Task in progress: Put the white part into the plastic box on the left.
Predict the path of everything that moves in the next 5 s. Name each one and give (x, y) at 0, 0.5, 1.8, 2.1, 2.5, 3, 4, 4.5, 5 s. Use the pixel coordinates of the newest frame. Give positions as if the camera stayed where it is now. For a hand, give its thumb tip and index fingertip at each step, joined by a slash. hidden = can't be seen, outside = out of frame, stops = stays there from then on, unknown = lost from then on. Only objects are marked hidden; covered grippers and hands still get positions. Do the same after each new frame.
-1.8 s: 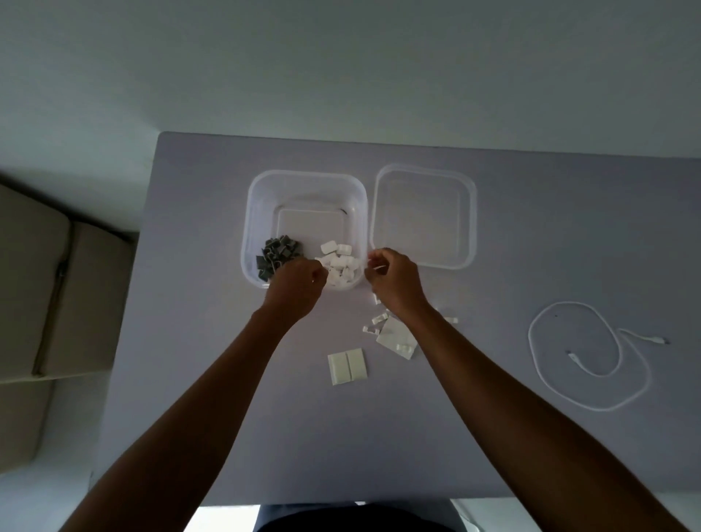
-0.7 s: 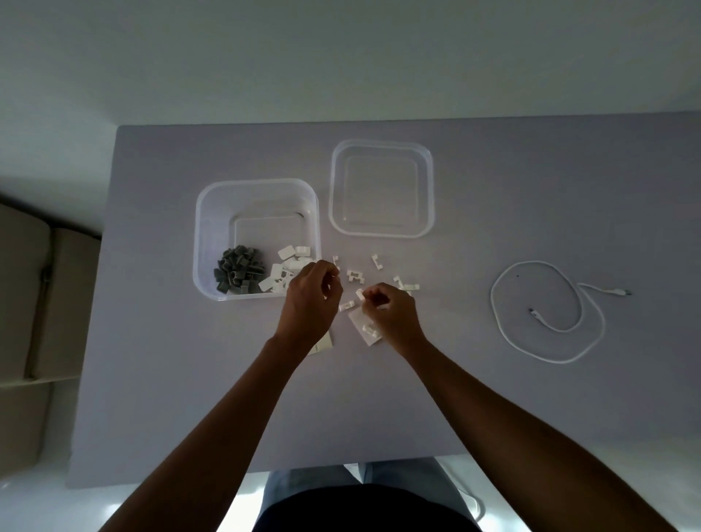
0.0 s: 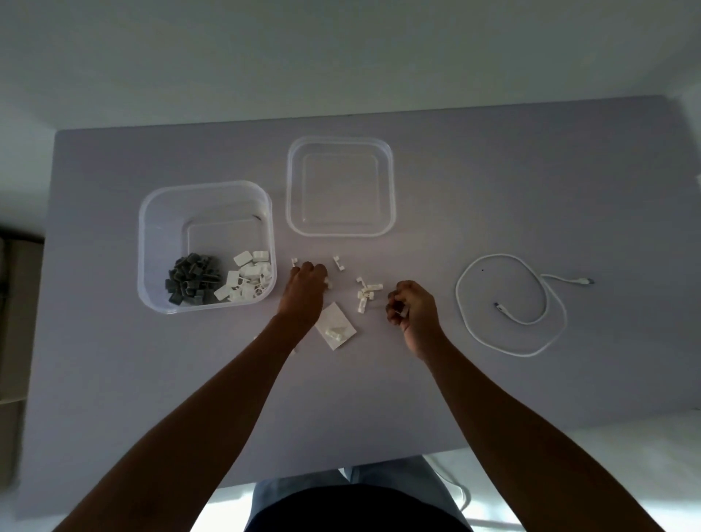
bunch of small white parts: (328, 284) hidden hidden (338, 255) (325, 252) (317, 268) (304, 297) (303, 289) (306, 299)
bunch of small white parts: (399, 308) (372, 292) hidden (365, 281) (376, 276) (363, 296) (358, 296) (371, 304) (343, 323)
left hand: (316, 283)/(321, 281) (323, 269)/(329, 271) (331, 245)/(326, 268) (344, 251)/(325, 254) (328, 251)/(327, 261) (325, 260)/(321, 282) (309, 303)/(298, 294) (311, 294)/(297, 273) (318, 301)/(304, 298)
right hand: (398, 300)/(399, 299) (378, 291)/(379, 289) (383, 259)/(387, 276) (358, 277)/(370, 279) (375, 269)/(379, 279) (366, 286)/(379, 294) (349, 300)/(359, 294) (365, 295)/(361, 303) (333, 326)/(340, 317)

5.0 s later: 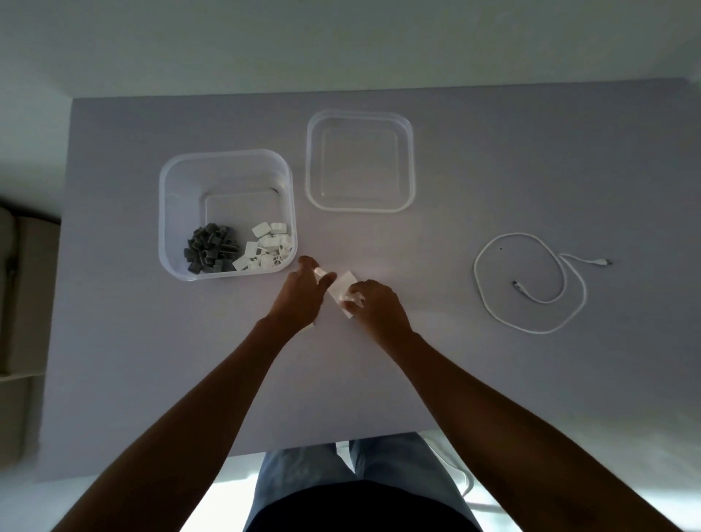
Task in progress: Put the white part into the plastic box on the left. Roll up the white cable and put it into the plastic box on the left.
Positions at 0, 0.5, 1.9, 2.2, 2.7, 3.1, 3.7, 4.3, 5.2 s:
white grooved square plate: (297, 318) (297, 318) (297, 318) (297, 318) (297, 318) (300, 319) (242, 255) (230, 212) (220, 206)
white square plate: (344, 291) (344, 291) (344, 291) (344, 291) (344, 291) (343, 296) (321, 233) (265, 202) (247, 205)
bunch of small white parts: (320, 272) hidden (194, 184) (170, 182) (178, 189) stops
bunch of small white parts: (355, 298) (362, 290) (221, 197) (191, 209) stops
left hand: (332, 273)/(317, 270) (254, 234)/(251, 260) (180, 199)/(189, 187) (176, 192)/(175, 183) (291, 305)/(286, 284) (299, 333)/(284, 305) (227, 239)/(215, 256) (214, 201)/(207, 201) (336, 217)/(331, 210)
right hand: (346, 300)/(353, 291) (342, 290)/(345, 299) (223, 170)/(213, 184) (215, 170)/(208, 180) (320, 274)/(336, 255) (337, 311)/(353, 286) (318, 231)/(318, 239) (257, 209)/(266, 202) (415, 257)/(407, 250)

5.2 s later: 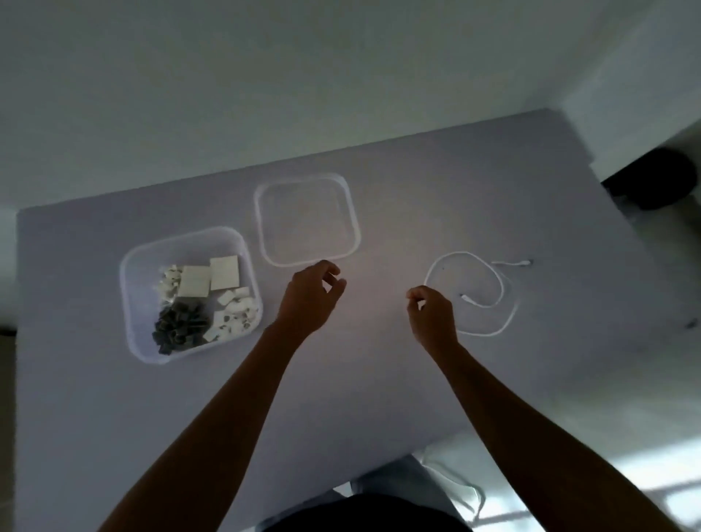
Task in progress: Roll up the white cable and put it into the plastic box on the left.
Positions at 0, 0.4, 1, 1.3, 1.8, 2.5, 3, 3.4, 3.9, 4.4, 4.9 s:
white cable: (471, 293) (471, 293) (471, 293) (471, 293) (530, 321) (559, 224) (490, 169) (518, 185) (450, 192) (456, 227) (518, 177)
left hand: (343, 280)/(337, 274) (460, 331)/(454, 322) (494, 326)/(488, 319) (517, 311)/(510, 304) (539, 307)/(534, 281) (603, 253)/(578, 295) (674, 139)/(616, 229) (537, 241)/(502, 288) (536, 176)/(481, 236) (565, 209)/(523, 252) (495, 259)/(496, 285)
right hand: (414, 305)/(405, 300) (514, 324)/(508, 327) (583, 311)/(580, 311) (576, 308)/(561, 288) (581, 308)/(578, 316) outside (603, 187)/(578, 254) outside (613, 167)/(626, 256) (522, 206)/(527, 271) outside/(675, 150)

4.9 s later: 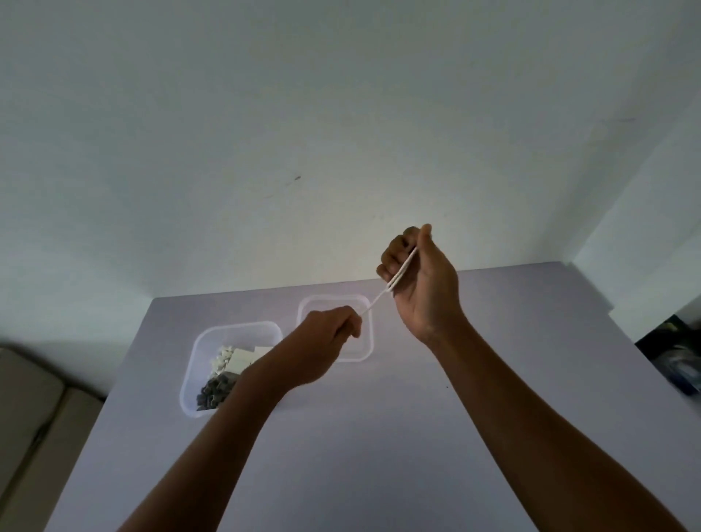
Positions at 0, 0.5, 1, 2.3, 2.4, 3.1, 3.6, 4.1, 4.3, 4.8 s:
white cable: (395, 280) (388, 273) (382, 295) (384, 301) (380, 300) (383, 318) (343, 323) (264, 335) (254, 343) (254, 358)
left hand: (351, 317)/(355, 334) (331, 283)/(336, 281) (344, 276)/(348, 293) (356, 309)/(352, 307) (351, 303)/(355, 301) (364, 296)/(380, 287) (306, 306)/(318, 295) (224, 315)/(234, 321) (232, 331)/(228, 327) (234, 339)/(233, 332)
right hand: (411, 231)/(406, 256) (382, 280)/(392, 300) (374, 268)/(391, 296) (371, 292)/(371, 307) (367, 313)/(368, 312) (379, 307)/(395, 314) (320, 315)/(319, 329) (241, 312)/(249, 323) (234, 314)/(242, 332) (240, 331)/(254, 345)

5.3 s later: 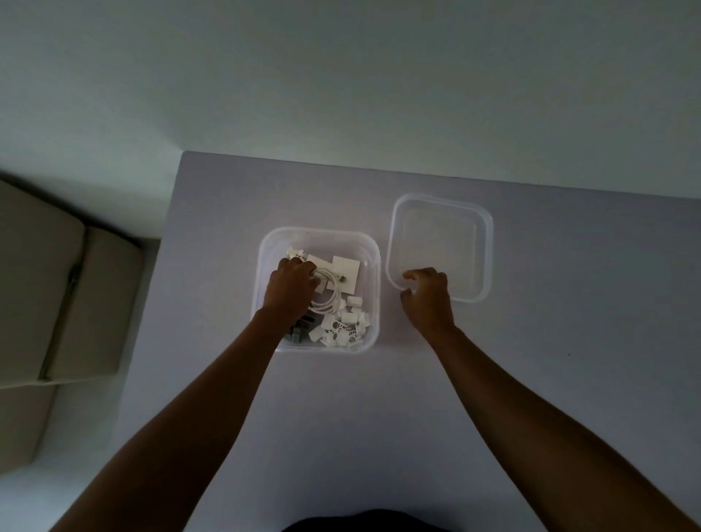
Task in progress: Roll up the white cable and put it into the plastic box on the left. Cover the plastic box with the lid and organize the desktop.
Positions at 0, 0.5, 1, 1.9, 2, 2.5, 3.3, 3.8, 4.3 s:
clear plastic box: (319, 290) (319, 290) (319, 290) (319, 295) (318, 294) (314, 290) (462, 291) (557, 295) (584, 373)
clear plastic lid: (440, 248) (452, 238) (390, 217) (322, 288) (320, 287) (315, 285) (462, 284) (559, 288) (587, 366)
left hand: (317, 277)/(312, 274) (321, 270)/(315, 256) (307, 211)/(303, 206) (274, 280)/(258, 284) (273, 277)/(256, 283) (273, 275)/(258, 288) (416, 263)/(395, 273) (492, 274)/(471, 274) (625, 182)/(578, 139)
right hand: (410, 294)/(407, 279) (432, 270)/(430, 265) (488, 197)/(475, 193) (373, 253)/(378, 270) (371, 251)/(378, 265) (366, 249)/(376, 260) (514, 285)/(505, 304) (596, 297)/(589, 310) outside/(700, 178)

